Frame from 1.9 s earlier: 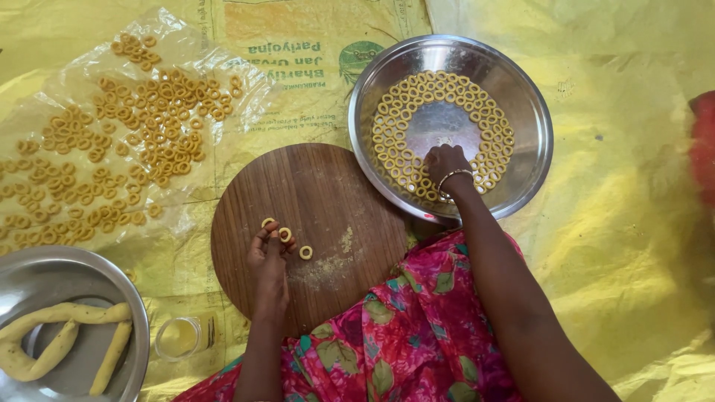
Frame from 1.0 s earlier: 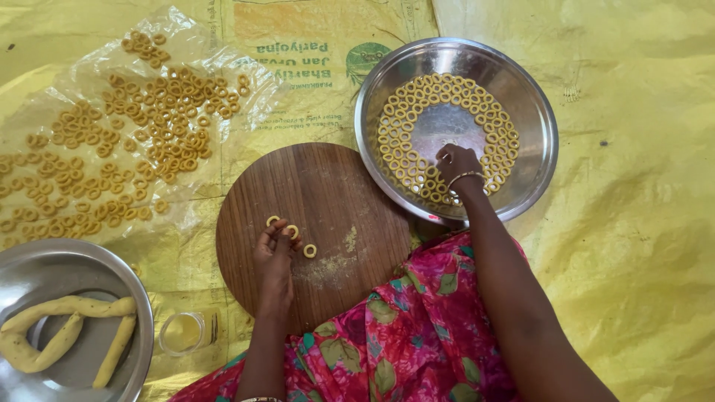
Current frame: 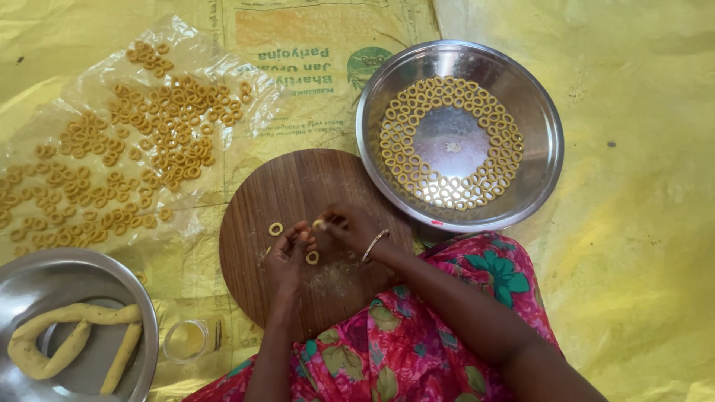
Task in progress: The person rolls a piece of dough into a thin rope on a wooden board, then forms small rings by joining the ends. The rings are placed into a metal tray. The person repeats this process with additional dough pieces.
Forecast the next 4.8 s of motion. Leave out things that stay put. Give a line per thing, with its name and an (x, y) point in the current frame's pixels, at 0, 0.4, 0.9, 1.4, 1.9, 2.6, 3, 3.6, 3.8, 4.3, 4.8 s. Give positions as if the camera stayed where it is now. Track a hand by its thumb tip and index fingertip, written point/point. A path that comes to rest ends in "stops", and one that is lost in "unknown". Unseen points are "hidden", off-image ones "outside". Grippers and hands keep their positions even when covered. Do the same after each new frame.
small dough ring: (320, 224) (423, 146) stops
small dough ring: (312, 258) (312, 258) (312, 258) (312, 258) (311, 261) (360, 170) (432, 144) (430, 146) hidden hidden hidden
small dough ring: hidden hidden hidden (297, 257) hidden hidden hidden hidden hidden (299, 252) (324, 239)
left hand: (306, 232)/(304, 224) (300, 233)/(302, 229) (302, 233)/(304, 227) (285, 233)/(288, 226) (304, 262)/(308, 249) (303, 238)/(299, 233) (300, 237)/(300, 232) (300, 235)/(299, 231) (297, 233)/(297, 227) (296, 251)/(293, 243) (318, 243)/(314, 234)
right hand: (323, 226)/(326, 220) (425, 146)/(427, 137) (422, 142)/(426, 136) (430, 143)/(429, 140) (367, 185)/(362, 177) (373, 170)/(372, 163) (436, 147)/(433, 144) (434, 145)/(431, 145) (437, 145)/(435, 145) (428, 149)/(426, 145) (326, 237)/(323, 230)

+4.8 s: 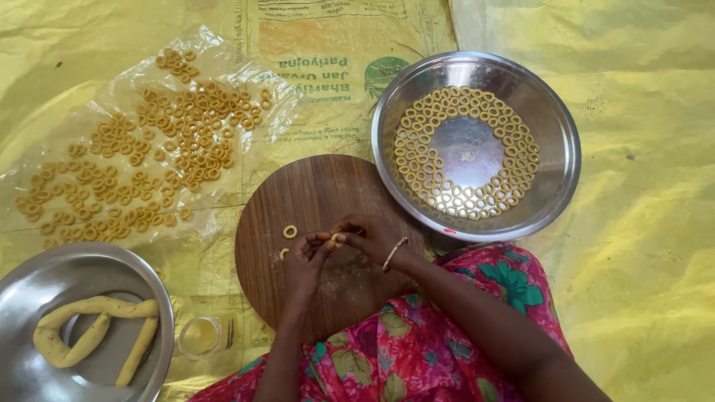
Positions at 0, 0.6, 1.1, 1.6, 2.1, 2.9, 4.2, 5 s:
small dough ring: (337, 239) (454, 167) (454, 164) hidden hidden hidden hidden hidden
small dough ring: (285, 255) (285, 255) (285, 255) (291, 247) (339, 231) (463, 169) hidden hidden
small dough ring: (290, 231) (290, 231) (290, 231) (290, 231) (303, 244) hidden (293, 247) (464, 161)
left hand: (331, 243)/(328, 235) (331, 241)/(330, 234) (325, 235)/(323, 229) (285, 242)/(281, 222) (299, 244)/(298, 231) (312, 230)/(308, 221) (291, 243)/(284, 241) (323, 234)/(319, 228)
right hand: (340, 237)/(336, 230) (456, 166)/(458, 164) (459, 162)/(457, 161) (443, 158)/(442, 157) (342, 229)/(337, 222) (471, 161)/(469, 160) (408, 187)/(405, 178) (457, 161)/(456, 157)

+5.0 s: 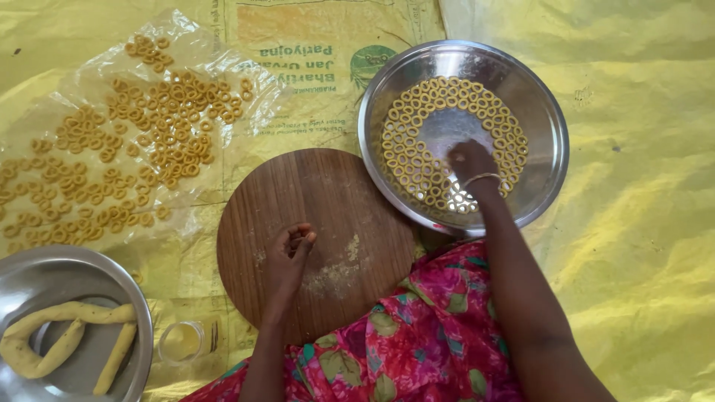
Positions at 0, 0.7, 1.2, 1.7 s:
right hand: (449, 158)/(448, 155) (467, 167)/(465, 166) stops

